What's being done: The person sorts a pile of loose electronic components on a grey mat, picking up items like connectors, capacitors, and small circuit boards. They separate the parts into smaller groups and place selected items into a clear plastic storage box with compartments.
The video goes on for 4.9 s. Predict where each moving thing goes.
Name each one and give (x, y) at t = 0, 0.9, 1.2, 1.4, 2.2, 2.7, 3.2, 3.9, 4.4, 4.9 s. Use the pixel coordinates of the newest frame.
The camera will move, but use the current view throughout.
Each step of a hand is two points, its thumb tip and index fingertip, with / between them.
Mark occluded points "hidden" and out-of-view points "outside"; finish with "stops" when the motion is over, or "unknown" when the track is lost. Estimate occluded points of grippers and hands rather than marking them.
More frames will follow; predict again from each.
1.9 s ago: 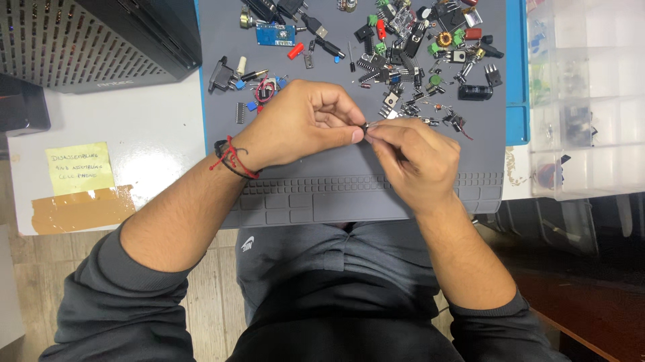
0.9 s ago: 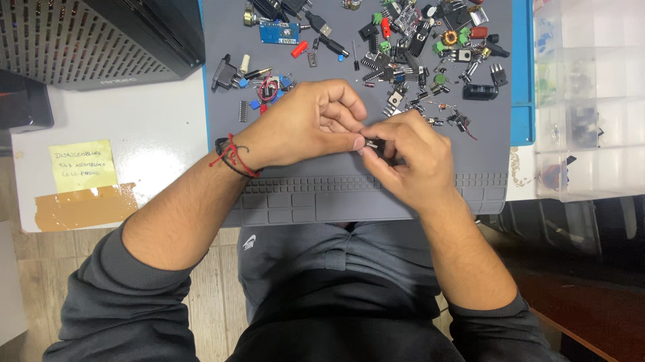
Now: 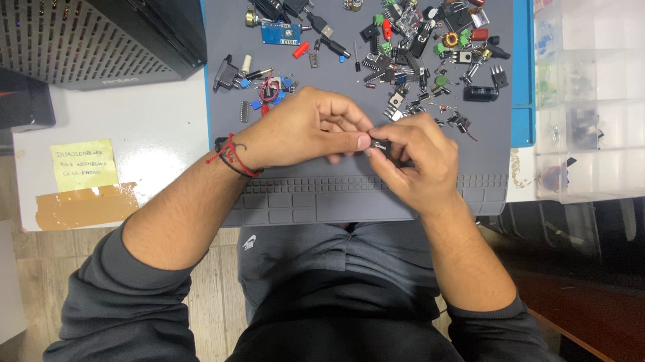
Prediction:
small black transistor: (379, 145) (376, 128) (533, 130) (642, 139) hidden hidden hidden hidden hidden hidden
silver-backed three-leg transistor: hidden hidden (353, 98) (360, 103) (374, 130) (372, 136) (367, 130) (372, 147) (554, 149) (630, 131)
left hand: (368, 149)/(373, 138) (361, 131)/(366, 123) (352, 105)/(355, 95) (358, 108)/(360, 97) (370, 137)/(376, 121) (369, 139)/(374, 127) (366, 135)/(367, 126) (369, 143)/(375, 140) (372, 139)/(365, 134) (368, 131)/(360, 130)
right hand: (368, 142)/(374, 131) (383, 125)/(386, 121) (543, 133)/(542, 131) outside (414, 151)/(421, 136) (422, 140)/(424, 136) (644, 139)/(625, 173) (373, 149)/(382, 149) (555, 154)/(551, 163) outside

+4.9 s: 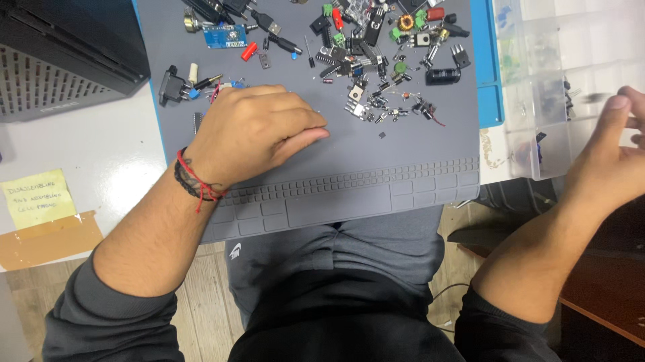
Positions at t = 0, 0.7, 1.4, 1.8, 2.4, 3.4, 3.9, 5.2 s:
left hand: (324, 129)/(317, 128) (320, 129)/(316, 126) (323, 131)/(315, 127) (323, 131)/(314, 127) (321, 130)/(312, 128) (312, 114)/(288, 79) (306, 115)/(297, 103) (203, 48)/(207, 12)
right hand: (626, 102)/(625, 94) (424, 53)/(424, 36) (414, 55)/(422, 41) outside (400, 5)/outside (356, 10)/outside (350, 17)/(343, 5) (334, 41)/(330, 20)

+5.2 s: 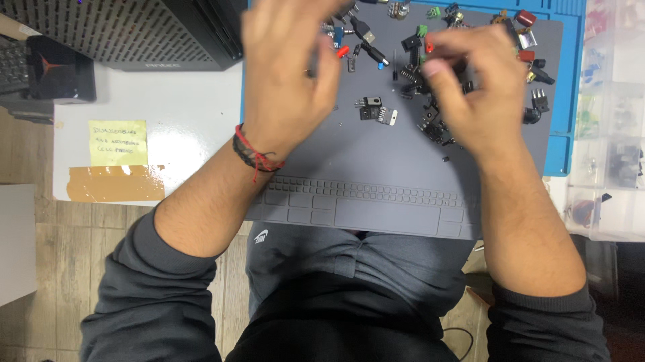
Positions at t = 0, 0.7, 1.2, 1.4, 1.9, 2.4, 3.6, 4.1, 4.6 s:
left hand: (318, 42)/(336, 11) (279, 46)/(266, 11) (364, 132)/(344, 95) (355, 135)/(341, 91) (343, 142)/(336, 96) (347, 146)/(334, 99) (344, 138)/(333, 100) (352, 130)/(334, 100) (360, 130)/(328, 99)
right hand: (432, 60)/(436, 41) (565, 23)/(557, 81) (490, 339)/outside (489, 295)/(516, 347) outside/(407, 325) (580, 340)/(446, 274) (525, 204)/(463, 193) (443, 64)/(454, 56) (439, 55)/(443, 47)

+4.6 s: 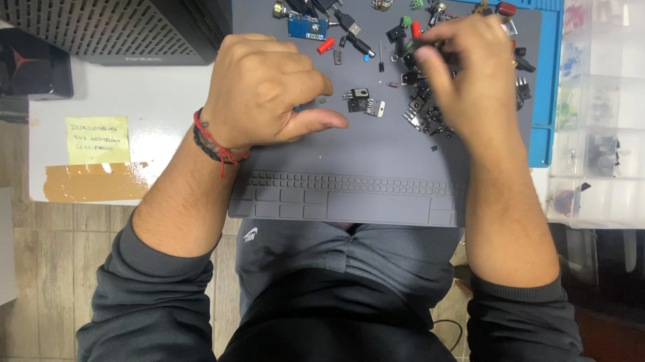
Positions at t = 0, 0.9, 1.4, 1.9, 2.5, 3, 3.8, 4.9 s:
left hand: (346, 124)/(314, 93) (346, 120)/(321, 90) (338, 118)/(256, 28) (352, 115)/(329, 15) (361, 92)/(349, 58) (363, 97)/(329, 93) (363, 98)/(324, 96) (361, 97)/(321, 95)
right hand: (423, 49)/(427, 41) (446, 61)/(440, 52) (428, 67)/(437, 51) (428, 68)/(439, 53) (409, 69)/(417, 45) (446, 58)/(450, 43) (419, 52)/(422, 51) (413, 66)/(411, 49)

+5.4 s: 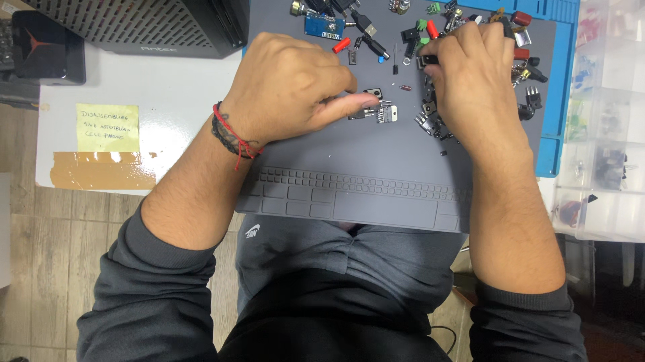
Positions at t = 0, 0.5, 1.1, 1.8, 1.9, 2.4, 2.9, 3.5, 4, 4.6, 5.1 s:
black three-leg transistor: (429, 59) (376, 107) (351, 112) (359, 124) stops
left hand: (376, 97)/(334, 93) (374, 98)/(334, 89) (354, 126)/(350, 104) (370, 131)/(358, 105) (370, 120)/(357, 94) (310, 40)/(339, 23) (323, 76)/(326, 80) (326, 70)/(326, 65) (339, 56)/(334, 44) (367, 129)/(361, 99) (379, 108)/(368, 83)
right hand: (432, 68)/(430, 49) (378, 105)/(372, 89) (475, 45)/(460, 34) (421, 56)/(417, 46) (418, 51)/(419, 46) (383, 104)/(389, 80) (426, 54)/(421, 48) (407, 56)/(405, 47) (429, 71)/(431, 60) (540, 32)/(520, 23) (495, 63)/(489, 49)

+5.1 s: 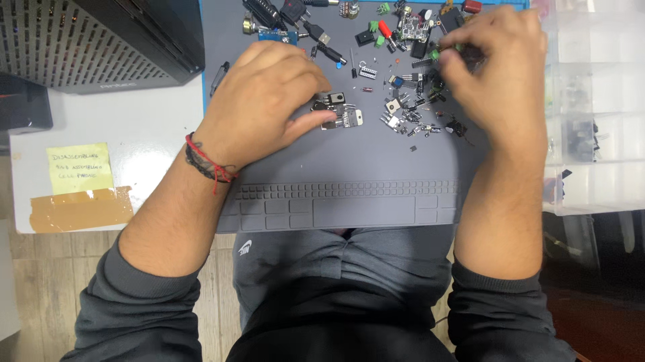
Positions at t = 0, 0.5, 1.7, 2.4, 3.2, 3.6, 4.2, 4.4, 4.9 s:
silver power transistor: (391, 121) (391, 121) (391, 121) (391, 121) (391, 121) (383, 127) (344, 134) stops
metal-faced transistor with hole: (393, 106) (393, 106) (393, 106) (393, 106) (393, 106) (393, 106) (393, 106) (395, 103) (337, 114)
left hand: (336, 115)/(321, 92) (334, 116)/(316, 97) (332, 117)/(314, 99) (334, 120)/(313, 101) (332, 136)/(320, 93) (337, 118)/(316, 85) (343, 138)/(315, 95) (341, 135)/(315, 94) (336, 140)/(313, 95)
right hand: (446, 55)/(438, 42) (427, 62)/(429, 51) (421, 73)/(416, 62) (368, 77)/(364, 52) (414, 62)/(420, 62) (390, 135)/(399, 121) (399, 104)/(415, 80) (387, 109)/(409, 90) (368, 107)/(369, 79)

